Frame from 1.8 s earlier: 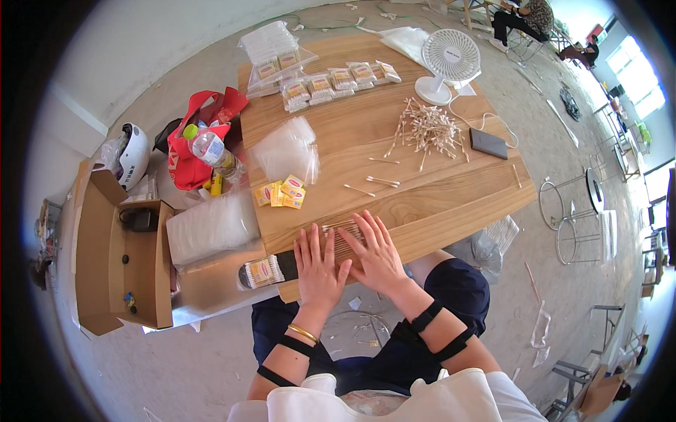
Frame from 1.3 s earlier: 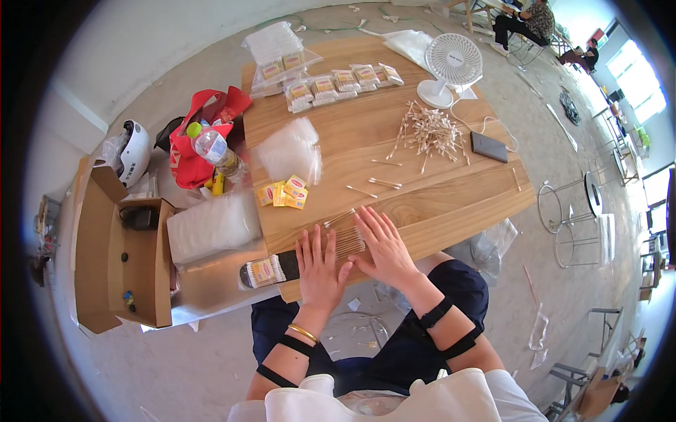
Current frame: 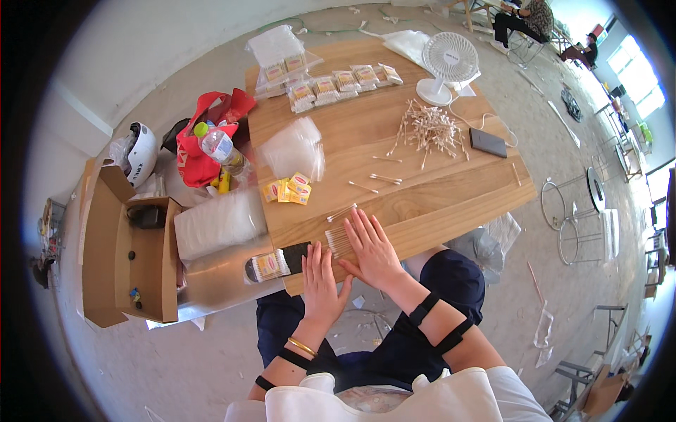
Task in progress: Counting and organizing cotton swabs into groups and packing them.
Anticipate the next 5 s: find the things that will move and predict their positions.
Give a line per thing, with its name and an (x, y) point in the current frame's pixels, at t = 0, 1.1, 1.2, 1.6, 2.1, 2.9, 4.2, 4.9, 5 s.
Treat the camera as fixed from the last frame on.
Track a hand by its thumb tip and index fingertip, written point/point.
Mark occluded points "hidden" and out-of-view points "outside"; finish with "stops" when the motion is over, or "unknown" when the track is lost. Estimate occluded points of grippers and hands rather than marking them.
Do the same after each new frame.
left hand: (348, 278)/(328, 250) (347, 268)/(326, 243) (347, 267)/(326, 242) (348, 264)/(326, 238) (356, 261)/(328, 231) (359, 260)/(330, 229) (351, 258)/(329, 229) (345, 261)/(320, 227) (345, 263)/(319, 228)

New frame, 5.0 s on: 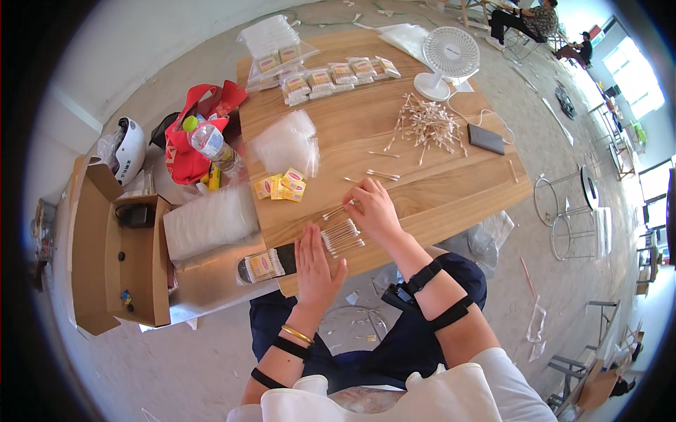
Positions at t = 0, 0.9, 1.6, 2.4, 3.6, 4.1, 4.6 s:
right hand: (350, 205)/(348, 199) (363, 302)/(361, 301) (312, 257)/(309, 257) (332, 278)/(331, 276) (372, 300)/(383, 296) (353, 317)/(361, 302) (371, 255)/(372, 251)

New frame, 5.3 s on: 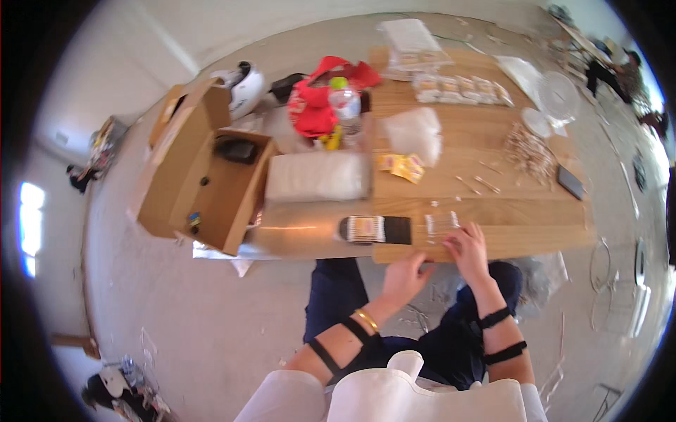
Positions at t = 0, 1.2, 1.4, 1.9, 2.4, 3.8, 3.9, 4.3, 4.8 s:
row of cotton swabs: (441, 224) (436, 224) (435, 224) (434, 226) (434, 227) (432, 234) (433, 235) (394, 229) hidden
small labeled plastic bag of cotton swabs: (364, 229) (364, 229) (364, 229) (364, 229) (364, 229) (364, 229) (364, 229) (350, 226) (356, 225)
left hand: (429, 269)/(423, 262) (422, 265)/(434, 247) (422, 265)/(434, 247) unknown
right hand: (448, 245)/(449, 240) (439, 233)/(440, 229) (439, 231)/(440, 228) (439, 229)/(439, 226) (439, 225)/(439, 220) (424, 247)/(439, 214) (423, 246)/(439, 214) (388, 241)/(406, 211) (355, 245)/(384, 210)

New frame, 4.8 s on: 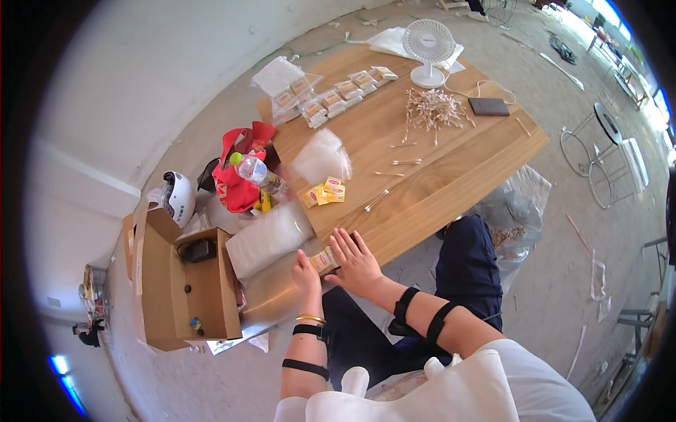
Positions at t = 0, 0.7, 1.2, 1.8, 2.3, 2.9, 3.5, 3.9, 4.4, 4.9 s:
small labeled plastic bag of cotton swabs: (322, 261) (331, 259) (318, 266) (318, 264) (317, 264) (300, 268) (285, 312) (311, 341) (315, 360) (317, 365)
left hand: (297, 249)/(308, 260) (299, 261)/(318, 260) (322, 256)/(320, 255) (318, 256)/(318, 256) (318, 255)/(319, 254) (301, 262)/(303, 258) (267, 311)/(263, 289) (314, 327)/(314, 314) (318, 341)/(316, 321) (322, 346)/(318, 328)
right hand: (327, 278)/(335, 236) (337, 271)/(337, 243) (335, 256)/(328, 252) (327, 249)/(326, 246) (336, 259)/(330, 260) (314, 271)/(311, 268) (294, 289)/(291, 283) (316, 335)/(294, 330) (326, 359)/(301, 353) (346, 358)/(327, 355)

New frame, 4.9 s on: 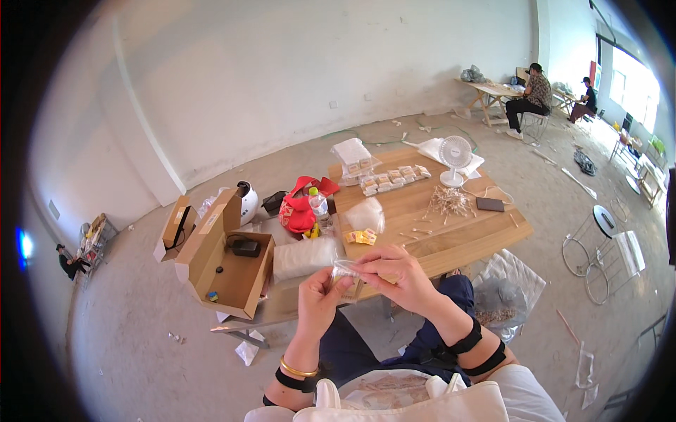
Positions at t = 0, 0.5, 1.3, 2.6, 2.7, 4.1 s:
small labeled plastic bag of cotton swabs: (346, 281) (360, 283) (369, 282) hidden hidden hidden
left hand: (350, 280)/(350, 273) (351, 275)/(351, 269) (359, 273)/(358, 268) (401, 260)/(397, 256) (398, 259)/(394, 256) (380, 276)/(374, 276)
right hand: (365, 279)/(357, 271) (373, 266)/(372, 263) (381, 266)/(382, 265) (414, 262)/(418, 260) (413, 262)/(417, 260) (388, 269)/(393, 269)

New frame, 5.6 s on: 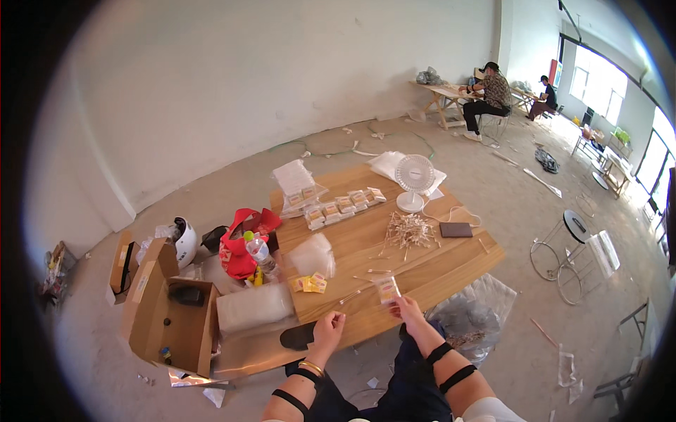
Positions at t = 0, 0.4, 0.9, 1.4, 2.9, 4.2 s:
small labeled plastic bag of cotton swabs: (388, 289) (390, 222) (382, 197) (368, 194) stops
left hand: (345, 316)/(342, 318) (349, 317)/(343, 320) (351, 328)/(345, 328) (348, 328)/(342, 329) (352, 320)/(346, 322) (360, 335)/(358, 338)
right hand: (391, 296)/(388, 300) (394, 225)/(396, 229) (385, 197)/(391, 199) (373, 192)/(378, 194) (326, 260)/(332, 257) (381, 341)/(383, 339)

